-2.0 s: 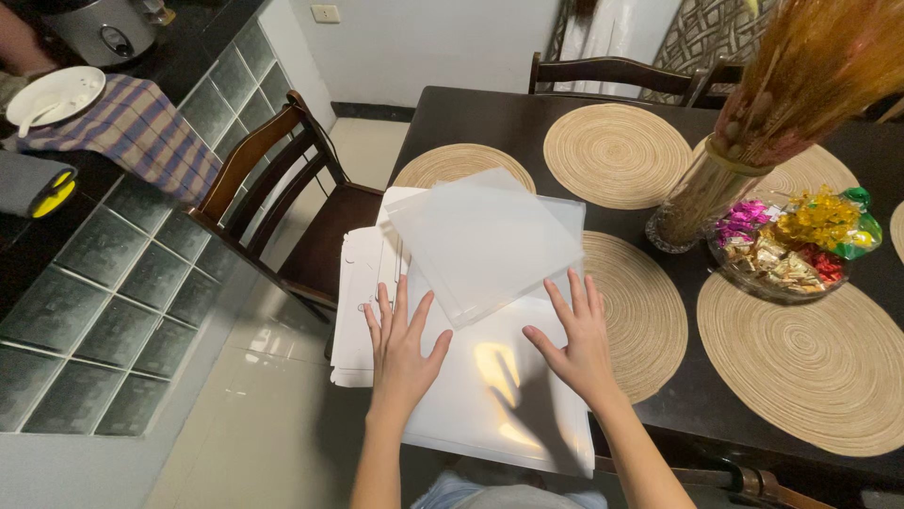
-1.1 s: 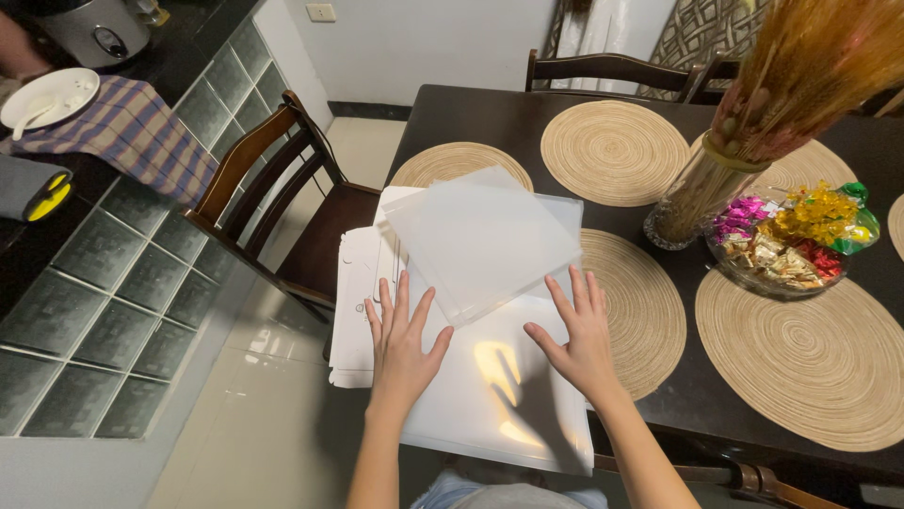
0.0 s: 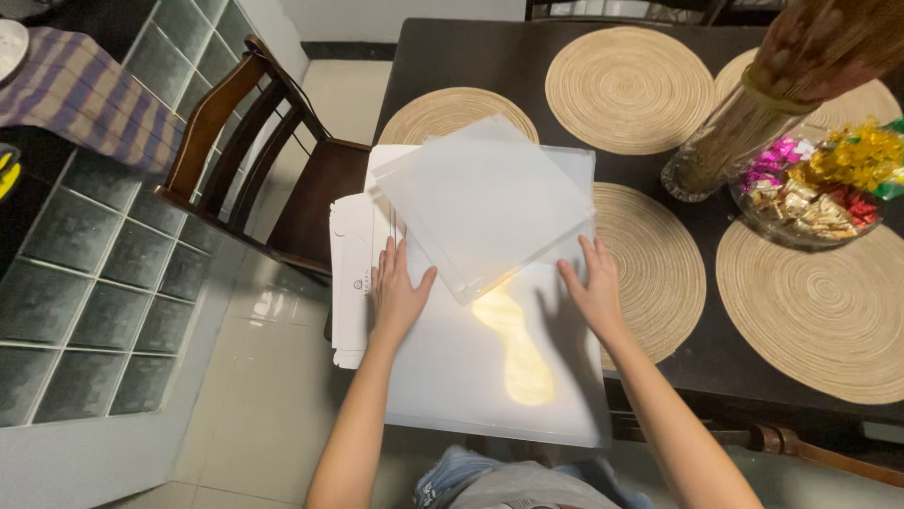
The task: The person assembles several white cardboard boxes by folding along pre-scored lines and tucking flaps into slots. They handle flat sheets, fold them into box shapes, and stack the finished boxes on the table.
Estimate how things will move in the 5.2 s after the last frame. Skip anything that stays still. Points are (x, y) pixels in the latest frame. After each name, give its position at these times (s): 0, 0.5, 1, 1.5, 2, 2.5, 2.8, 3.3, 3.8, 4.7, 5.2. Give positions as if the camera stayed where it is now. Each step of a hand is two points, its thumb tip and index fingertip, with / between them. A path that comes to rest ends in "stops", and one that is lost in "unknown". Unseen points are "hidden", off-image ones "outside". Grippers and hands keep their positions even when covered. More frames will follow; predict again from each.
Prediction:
stack of translucent plastic sheets: (493, 276) (493, 283) (491, 276) (482, 298) (470, 281) (475, 285) (481, 282) (555, 299) (697, 373) (724, 374) (700, 317)
left hand: (435, 270)/(402, 239) (434, 241)/(391, 239) (430, 227)/(387, 228) (424, 253)/(401, 251) (401, 244)/(382, 244) (421, 235)/(402, 238) (424, 233)/(395, 230) (503, 248)/(492, 243) (676, 324)/(631, 312) (813, 488)/(813, 491) (710, 437)/(717, 426)
right hand: (560, 264)/(583, 236) (571, 242)/(585, 255) (577, 235)/(581, 226) (572, 275)/(575, 271) (552, 259)/(566, 244) (548, 275)/(546, 273) (559, 268)/(559, 266) (662, 282)/(658, 284) (866, 353)/(866, 355) (836, 300)/(841, 266) (742, 353)/(746, 321)

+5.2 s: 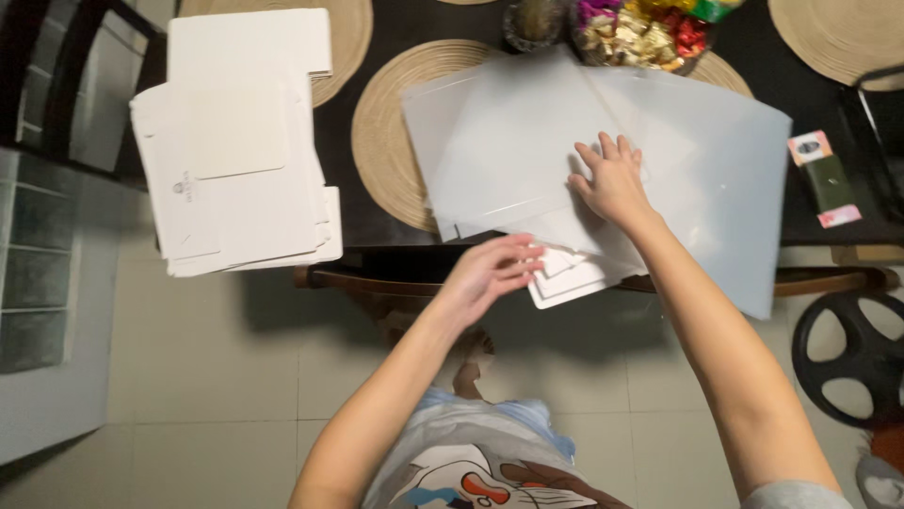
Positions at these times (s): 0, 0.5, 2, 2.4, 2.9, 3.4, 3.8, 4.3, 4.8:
stack of translucent plastic sheets: (600, 173) (661, 209) stops
small white box with logo: (237, 189) (237, 189) (293, 189) (289, 169) (298, 98) (362, 152) (352, 142) (291, 138) (289, 166)
left hand: (512, 250)/(527, 242) (310, 187)/(312, 174) (228, 173)/(189, 162) (186, 122)/(188, 118) (234, 132)/(239, 120) (276, 141)/(266, 125) (284, 147)/(274, 122) (240, 138)/(246, 41) (205, 101)/(223, 94)
right hand: (572, 179)/(576, 147) (405, 193)/(407, 177) (409, 129)/(412, 118) (326, 155)/(333, 147) (335, 68)/(352, 70) (390, 169)/(407, 158) (356, 130)/(367, 128) (304, 146)/(298, 124) (261, 76)/(255, 67)

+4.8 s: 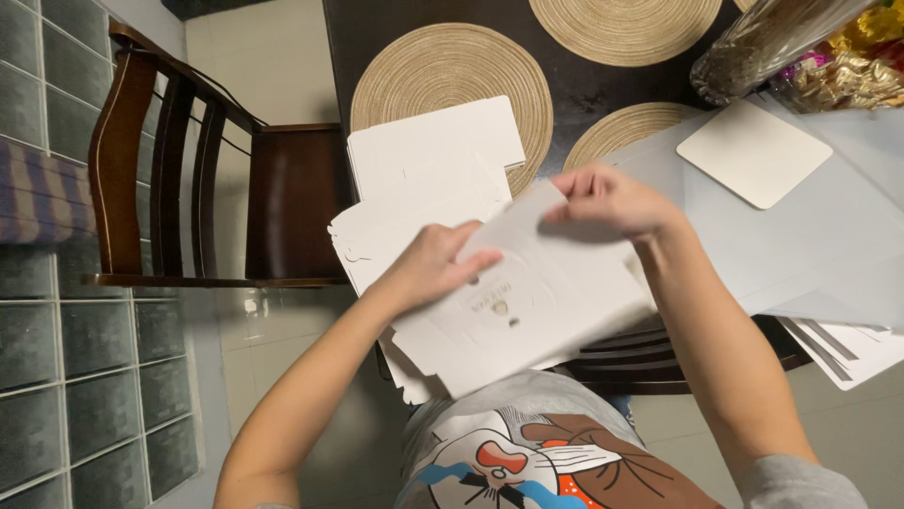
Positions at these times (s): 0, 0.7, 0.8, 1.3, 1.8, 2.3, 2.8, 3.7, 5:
small white box with logo: (520, 290) (475, 209) (478, 212) (482, 215) (504, 227) stops
left hand: (496, 261)/(491, 241) (419, 233)/(424, 222) (428, 246)/(430, 232) (456, 289)/(403, 199) (456, 283)/(458, 234) (418, 319)/(454, 241) (429, 271)/(463, 237) (447, 245)/(477, 228) (511, 313)/(517, 286)
right hand: (550, 221)/(527, 207) (504, 232)/(598, 149) (509, 240)/(597, 149) (526, 277)/(553, 185) (533, 270)/(549, 217) (538, 281)/(574, 214) (544, 284)/(555, 215) (546, 278)/(559, 209) (540, 299)/(546, 212)

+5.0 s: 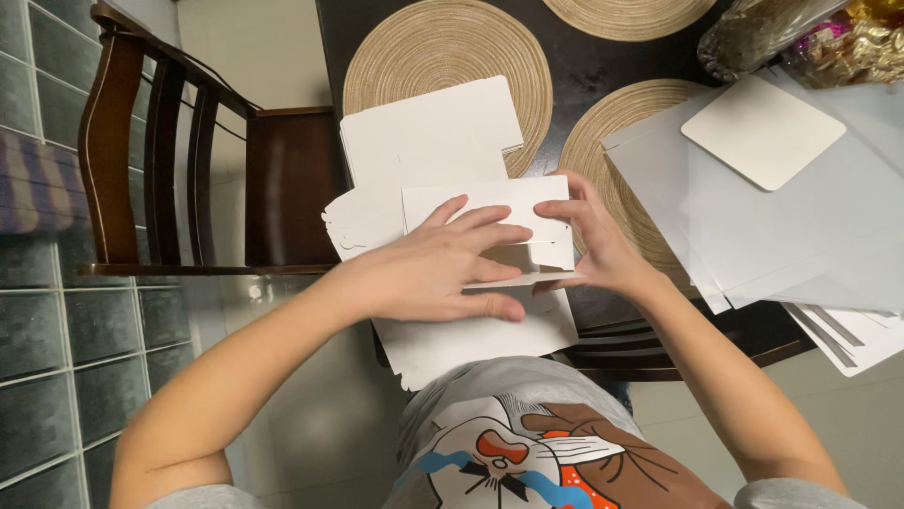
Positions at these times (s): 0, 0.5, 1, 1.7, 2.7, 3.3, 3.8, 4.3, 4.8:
small white box with logo: (494, 229) (497, 234) (490, 226) (490, 228) (498, 233) (471, 230) stops
left hand: (505, 317)/(511, 286) (499, 255)/(503, 212) (485, 281)/(507, 216) (496, 280)/(511, 233) (442, 273)/(414, 171) (420, 241)/(408, 197) (399, 283)/(418, 220) (419, 246)/(406, 230) (451, 287)/(413, 229)
right hand: (536, 296)/(541, 207) (531, 304)/(540, 211) (527, 297)/(543, 201) (528, 297)/(547, 204) (538, 197)/(515, 218) (521, 222)/(526, 181) (533, 239)/(521, 219) (544, 237)/(523, 219) (540, 232)/(523, 211)

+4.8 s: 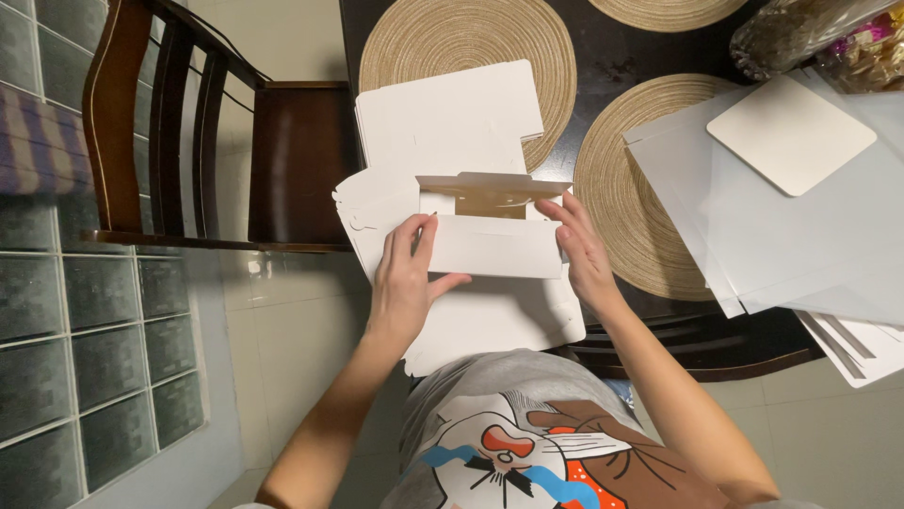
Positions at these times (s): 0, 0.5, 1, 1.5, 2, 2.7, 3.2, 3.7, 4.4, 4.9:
small white box with logo: (494, 229) (488, 224) (492, 228) (492, 234) (490, 230) (493, 230) (500, 231) (495, 119) outside outside
left hand: (467, 280)/(433, 219) (524, 285)/(541, 226) (522, 287)/(540, 233) (465, 213)/(477, 188) (509, 255)/(531, 218) (455, 236)/(484, 225) (463, 288)/(494, 229) (454, 212)/(493, 148) (389, 52)/outside (380, 212)/(336, 193)
right hand: (560, 229)/(543, 207) (550, 237)/(543, 199) (538, 284)/(552, 198) (530, 284)/(569, 208) (519, 288)/(534, 203) (523, 289)/(534, 194) (521, 286)/(543, 187) (556, 238)/(613, 157) (547, 197)/(551, 169) (535, 227)/(534, 209)

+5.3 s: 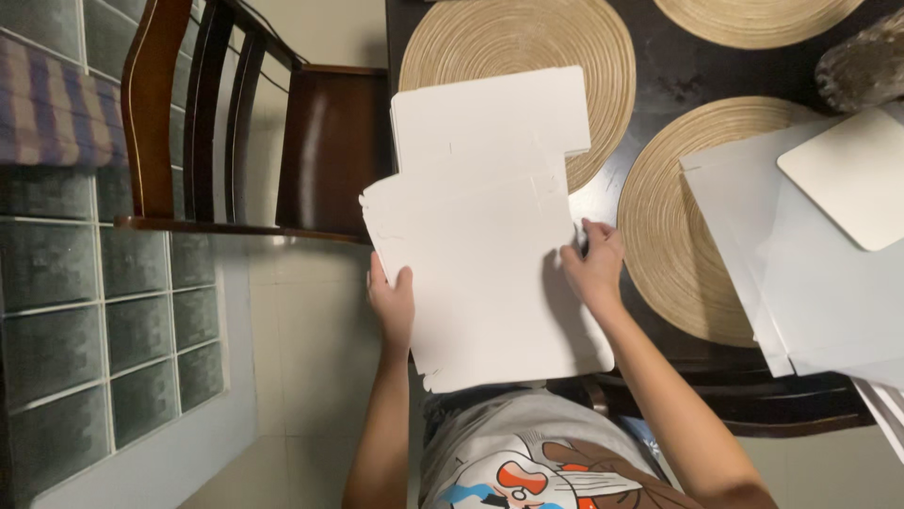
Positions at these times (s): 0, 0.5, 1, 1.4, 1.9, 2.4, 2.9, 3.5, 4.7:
large flat white box blank: (483, 276) (515, 196) (511, 225) (508, 217) (512, 200) (517, 191) (516, 191) stops
left hand: (407, 269)/(376, 251) (438, 233)/(420, 200) (423, 239)/(431, 240) (448, 309)/(459, 277) (468, 307)/(473, 275) (495, 256)/(491, 237) (486, 284)/(477, 208) (481, 282)/(491, 257) (470, 257)/(477, 216)
right hand: (566, 248)/(581, 225) (616, 227)/(627, 200) (620, 229)/(604, 203) (541, 340)/(532, 291) (547, 304)/(535, 279) (545, 255)/(546, 234) (528, 264)/(520, 252) (553, 271)/(549, 257) (572, 279)/(573, 207)

